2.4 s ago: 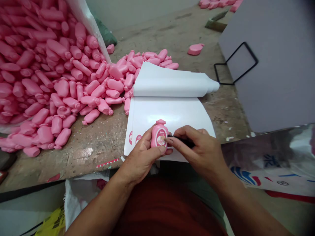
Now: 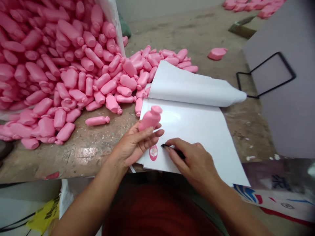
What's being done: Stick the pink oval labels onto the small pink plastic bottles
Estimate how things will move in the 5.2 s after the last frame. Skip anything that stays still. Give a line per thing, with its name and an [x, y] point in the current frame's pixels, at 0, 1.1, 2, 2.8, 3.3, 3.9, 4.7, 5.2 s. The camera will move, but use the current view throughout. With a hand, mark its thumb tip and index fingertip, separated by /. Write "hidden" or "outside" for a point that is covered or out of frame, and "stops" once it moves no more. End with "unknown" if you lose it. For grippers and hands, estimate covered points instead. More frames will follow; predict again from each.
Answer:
small pink plastic bottle: [150, 120] [146, 127] [148, 127] [177, 155] [175, 156] [174, 155] [172, 158] [177, 165]
thin black hand tool: [175, 150] [169, 150] hidden hidden hidden hidden [195, 156] [194, 150]
pink oval label: [153, 152] [153, 152] [166, 156] [173, 157] [172, 157] [173, 157] [171, 158] [175, 165]
left hand: [155, 130]/[153, 121] [156, 127]/[152, 118] [159, 128]/[153, 117] [162, 126]/[178, 136] [160, 127]/[178, 136] [174, 141]/[179, 136] [183, 176]/[179, 142] [195, 180]/[188, 153]
right hand: [169, 147]/[165, 146] [163, 147]/[161, 148] [170, 148]/[183, 159] [178, 148]/[191, 160] [178, 148]/[190, 160] [177, 147]/[191, 160] [178, 152]/[186, 158] [173, 148]/[185, 145]

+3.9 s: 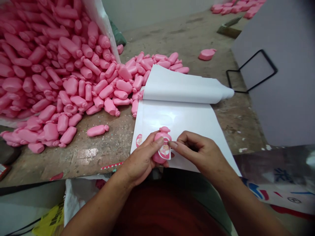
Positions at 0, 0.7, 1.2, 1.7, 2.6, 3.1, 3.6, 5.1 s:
small pink plastic bottle: [162, 146] [161, 148] [165, 153] hidden hidden hidden hidden hidden
small pink plastic bottle: [97, 130] [97, 130] [97, 130] [97, 130] [126, 138] [130, 149] [119, 153] [152, 128]
thin black hand tool: hidden [185, 148] [183, 143] [183, 142] [246, 150] [227, 165] [182, 174] [197, 143]
pink oval label: [164, 149] [162, 150] [166, 156] hidden hidden hidden hidden hidden
left hand: [164, 135]/[171, 131] [173, 166]/[170, 137] [183, 168]/[179, 146] [91, 161]/[96, 153] [132, 136]/[128, 129] [135, 147]/[133, 138] [129, 149]/[129, 140] [159, 127]/[155, 122]
right hand: [169, 142]/[182, 152] [170, 145]/[178, 152] [165, 142]/[176, 139] [170, 142]/[174, 139] [230, 146]/[225, 141] [216, 162]/[210, 152] [176, 169]/[168, 163] [192, 139]/[185, 138]

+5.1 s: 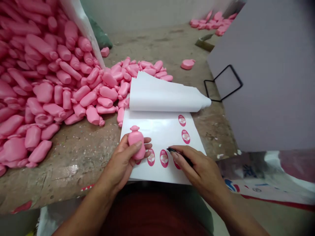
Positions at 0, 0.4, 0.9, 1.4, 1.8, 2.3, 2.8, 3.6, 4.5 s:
small pink plastic bottle: [136, 143] [150, 140] [151, 140] [151, 140] [150, 140] [150, 141] [150, 141] [150, 140] [161, 160]
pink oval label: [164, 158] [164, 158] [164, 158] [164, 158] [164, 158] [164, 158] [164, 158] [172, 164] [163, 163]
left hand: [143, 141]/[140, 134] [155, 136]/[151, 131] [155, 137]/[153, 132] [156, 138]/[153, 133] [155, 137]/[152, 132] [154, 137]/[150, 130] [155, 137]/[151, 130] [156, 137]/[152, 131] [145, 140]/[166, 143]
right hand: [176, 151]/[169, 149] [176, 153]/[172, 154] [170, 152]/[168, 153] [174, 152]/[172, 156] [170, 152]/[167, 153] [173, 153]/[173, 154] [173, 153]/[173, 154] [177, 156]/[190, 168] [169, 155]/[178, 166]

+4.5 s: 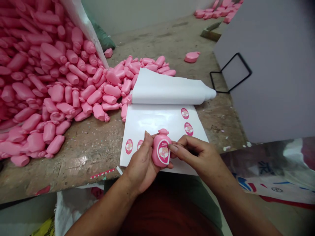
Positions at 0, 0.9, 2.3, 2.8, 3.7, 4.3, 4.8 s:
left hand: [147, 131]/[167, 134] [151, 132]/[166, 132] [159, 136]/[167, 133] [153, 134]/[165, 130] [149, 131]/[167, 129] [156, 133]/[167, 130] [169, 149]/[167, 131]

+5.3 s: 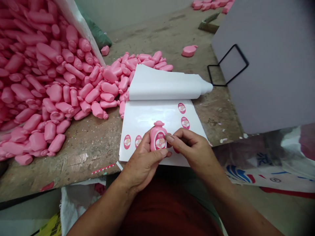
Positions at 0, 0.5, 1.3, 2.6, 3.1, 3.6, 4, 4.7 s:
small pink plastic bottle: [158, 139] [161, 144] [172, 156] hidden hidden hidden hidden hidden
small pink plastic bottle: [56, 144] [56, 144] [56, 144] [56, 144] [67, 135] [127, 129] [137, 126] [142, 128]
thin black hand tool: hidden [180, 138] [200, 154] hidden [168, 146] [175, 143] [171, 142] [168, 141]
pink oval label: [160, 141] [162, 147] [174, 160] hidden hidden hidden hidden hidden
left hand: [170, 148]/[164, 128] [177, 158]/[169, 136] [187, 164]/[163, 138] [74, 146]/[77, 138] [75, 136]/[65, 126] [130, 129]/[124, 126] [135, 120]/[140, 119] [147, 126]/[143, 121]
right hand: [166, 136]/[175, 147] [163, 141]/[168, 136] [179, 171]/[181, 149] unknown

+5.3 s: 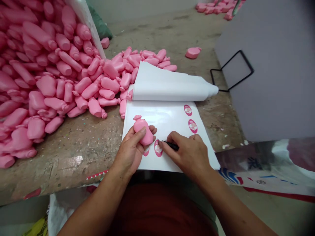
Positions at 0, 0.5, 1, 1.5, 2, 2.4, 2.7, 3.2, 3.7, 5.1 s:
small pink plastic bottle: [143, 130] [159, 148] [161, 153] [162, 155] [162, 154] [160, 155] [161, 159] [115, 163] [136, 159] [139, 157]
thin black hand tool: [171, 145] hidden hidden hidden hidden [187, 145] [185, 143] [159, 159] [159, 180] [154, 175]
pink oval label: [158, 148] [165, 155] [162, 155] [162, 156] [162, 156] [160, 154] [160, 156] [121, 157] [139, 152] [143, 151]
left hand: [147, 128]/[144, 122] [152, 129]/[161, 130] [144, 130]/[166, 135] [149, 131]/[165, 135] [167, 143]/[165, 133] [172, 153]/[164, 135] [176, 181]/[162, 137] [110, 148]/[121, 143] [127, 142]/[141, 140] [132, 142]/[142, 140]
right hand: [161, 140]/[169, 147] [170, 145]/[178, 152] [166, 147]/[175, 154] [167, 147]/[176, 155] [167, 146]/[176, 156] [171, 144]/[175, 143] [166, 142]/[175, 137] [153, 162]/[152, 160] [155, 175]/[147, 170] [154, 175]/[148, 172]

